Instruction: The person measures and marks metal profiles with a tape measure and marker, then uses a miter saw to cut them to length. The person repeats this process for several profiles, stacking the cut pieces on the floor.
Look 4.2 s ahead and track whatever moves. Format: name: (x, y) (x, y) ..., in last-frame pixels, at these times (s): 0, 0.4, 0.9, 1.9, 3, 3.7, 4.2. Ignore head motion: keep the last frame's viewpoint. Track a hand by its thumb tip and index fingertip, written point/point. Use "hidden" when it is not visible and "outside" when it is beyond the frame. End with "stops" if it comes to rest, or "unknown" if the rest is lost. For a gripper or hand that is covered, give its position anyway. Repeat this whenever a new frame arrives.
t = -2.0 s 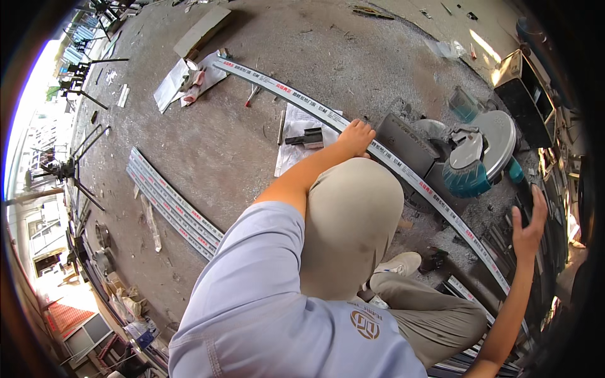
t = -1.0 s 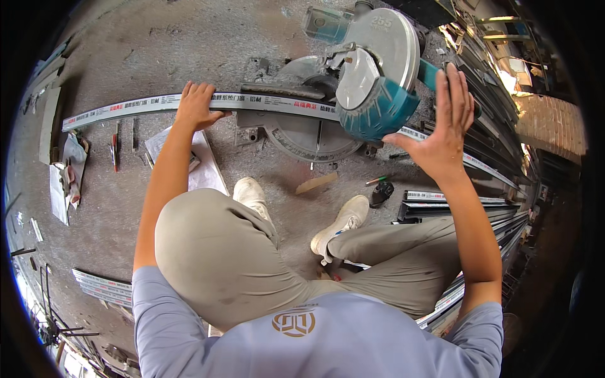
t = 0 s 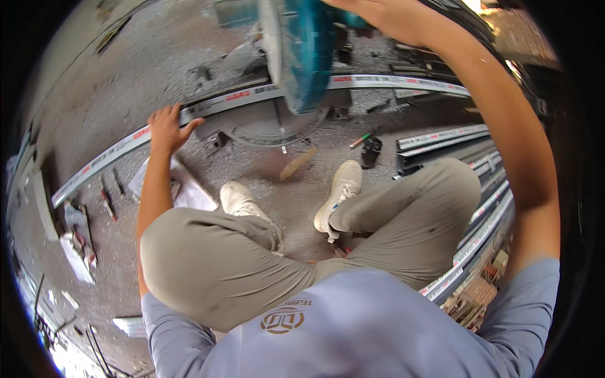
teal and silver miter saw: (298, 47) (319, 35) (314, 44) (317, 89) (311, 88) (309, 92) (305, 89)
long metal profile with printed film: (255, 94) (207, 115) (187, 138) (197, 144) (183, 159) (169, 177) (151, 205)
left hand: (201, 121)/(179, 105) (219, 117)/(190, 104) (216, 115)/(190, 99) (216, 120)/(192, 109) stops
right hand: outside/(386, 31) outside/(385, 17) (354, 32)/(390, 46) (331, 145)/(358, 122) (330, 140)/(359, 122) (328, 144)/(356, 126) (330, 144)/(349, 124)

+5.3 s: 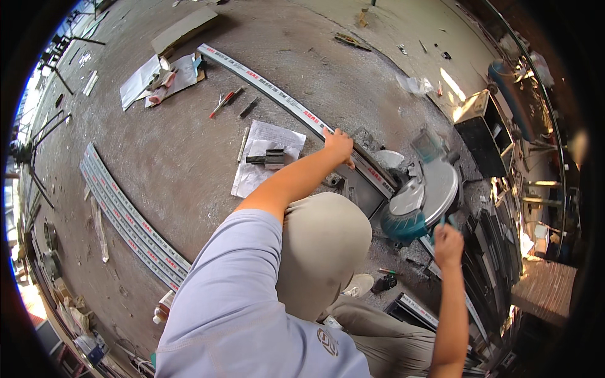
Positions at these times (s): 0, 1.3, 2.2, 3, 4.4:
teal and silver miter saw: (421, 198) (437, 185) stops
long metal profile with printed film: (470, 307) (470, 307) (470, 307) (458, 282) (427, 257)
short metal profile with printed film: (298, 109) (164, 186) (147, 211) (205, 257) (205, 257)
left hand: (352, 170)/(347, 145) (198, 202)/(200, 196) (175, 225)/(169, 208) (247, 239)/(253, 193) (318, 242)/(322, 192)
right hand: (434, 227)/(439, 237) (498, 216)/(501, 209) (464, 298)/(465, 300) (432, 262)/(435, 260) (407, 251)/(414, 245)

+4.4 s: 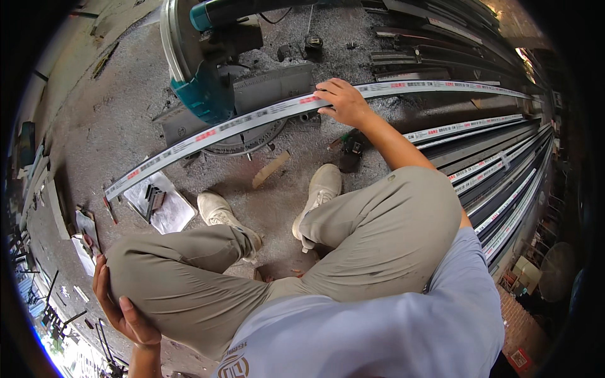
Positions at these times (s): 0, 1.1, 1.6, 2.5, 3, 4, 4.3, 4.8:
long metal profile with printed film: (345, 94) (338, 81) stops
black tape measure with green blade: (353, 151) (357, 148) hidden hidden hidden (283, 209) (304, 223) (431, 194)
green marker pen: (340, 139) (362, 136) hidden hidden (557, 107) (364, 220) (380, 211) (441, 104)
left hand: (121, 301)/(102, 264) (118, 309)/(103, 281) (119, 298)/(105, 274) (123, 277)/(109, 257) (312, 235)/(309, 205) (265, 197)/(241, 159) (290, 199)/(262, 184) (42, 176)/(60, 160)
right hand: (327, 108)/(324, 96) (359, 136)/(362, 132) (341, 144)/(348, 137) (353, 129)/(365, 124) (527, 48)/(525, 27) (283, 188)/(323, 156) (290, 214)/(308, 163) (413, 109)/(417, 88)

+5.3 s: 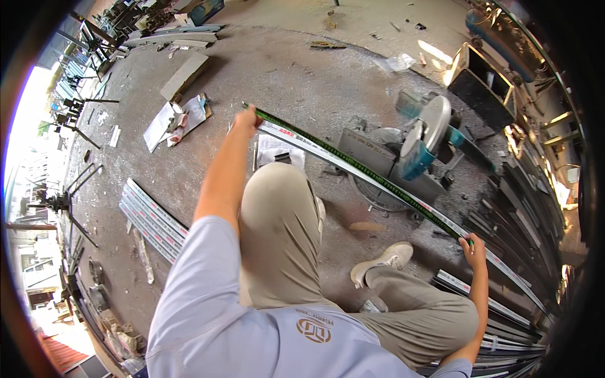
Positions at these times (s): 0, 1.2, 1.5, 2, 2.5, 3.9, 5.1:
long metal profile with printed film: (416, 201) (423, 211) (419, 207) (427, 203) (454, 208) stops
black tape measure with green blade: (467, 240) (448, 220) (445, 223) (445, 223) (443, 222) (448, 223) (448, 222)
green marker pen: (471, 245) (445, 226) (444, 228) (442, 224) (442, 220) (424, 200) (424, 200)
left hand: (252, 104)/(255, 111) (328, 169)/(337, 150) (275, 144)/(284, 127) (301, 162)/(311, 147) (406, 228)/(425, 206) (389, 197)/(407, 197) (388, 197)/(408, 197)
right hand: (462, 239)/(468, 240) (437, 219)/(447, 217) (436, 221)/(446, 220) (435, 218)/(446, 221) (435, 215)/(445, 218) (413, 199)/(413, 198) (412, 198)/(412, 197)

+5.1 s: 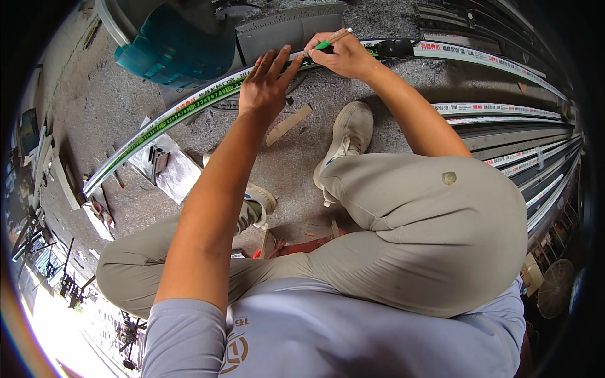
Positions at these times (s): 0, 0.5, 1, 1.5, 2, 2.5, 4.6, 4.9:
teal and silver miter saw: (170, 43) (170, 43) (170, 43) (170, 43) (170, 43) (170, 43) (194, 52) (200, 51)
long metal profile with printed film: (364, 45) (364, 45) (364, 45) (364, 45) (312, 45) (274, 13) (139, 104) (126, 114)
black tape measure with green blade: (394, 48) (394, 49) (391, 50) (392, 77) (386, 128) hidden hidden hidden
green marker pen: (329, 42) (342, 39) (398, 59) (399, 88) (381, 115) (376, 113) (390, 109) (390, 109)
left hand: (277, 78)/(301, 57) (276, 76)/(301, 57) (259, 89)/(277, 59) (162, 149)/(163, 120) (180, 127)/(169, 105) (151, 109)/(139, 92) (187, 84)/(160, 75) (187, 83)/(160, 75)
right hand: (308, 53)/(309, 51) (317, 45)/(314, 38) (378, 49)/(395, 33) (380, 76)/(394, 62) (386, 119)/(389, 98) (389, 93)/(393, 73) (310, 78)/(292, 52) (312, 81)/(295, 57)

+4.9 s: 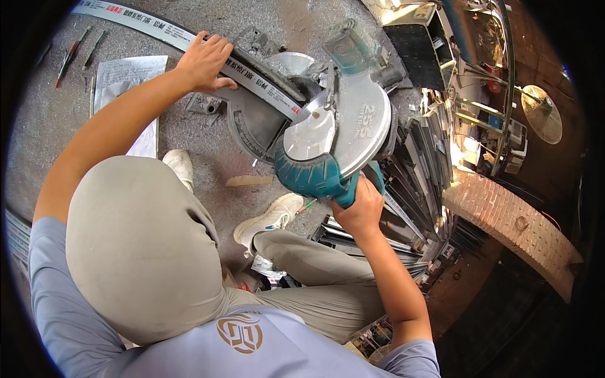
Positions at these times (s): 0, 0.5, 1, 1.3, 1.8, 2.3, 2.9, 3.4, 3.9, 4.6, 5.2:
teal and silver miter saw: (336, 137) (334, 139) (329, 139) (328, 135) (330, 137) (330, 130) (319, 124) (318, 124) (363, 102) (365, 87) (371, 74)
long metal profile with printed film: (284, 103) (285, 105) (283, 107) (278, 109) (273, 114) (247, 128) (396, 369) stops
short metal profile with printed film: hidden hidden hidden hidden hidden hidden (149, 18) (155, 17) (162, 26) (63, 56) (48, 206)
left hand: (233, 83)/(226, 48) (233, 83)/(226, 47) (233, 85)/(225, 48) (234, 85)/(227, 51) (235, 85)/(227, 50) (234, 84)/(225, 51) (239, 88)/(240, 38) (240, 87)/(239, 41) (238, 88)/(234, 49) (153, 113)/(155, 77) (81, 206)/(80, 197)
right hand: (338, 194)/(348, 181) (333, 195)/(344, 184) (334, 194)/(344, 184) (331, 195)/(344, 187) (333, 193)/(343, 186) (326, 194)/(339, 185) (313, 189)/(326, 181) (310, 189)/(323, 177) (406, 155)/(415, 149) (414, 130)/(422, 128) (440, 205)/(443, 200)

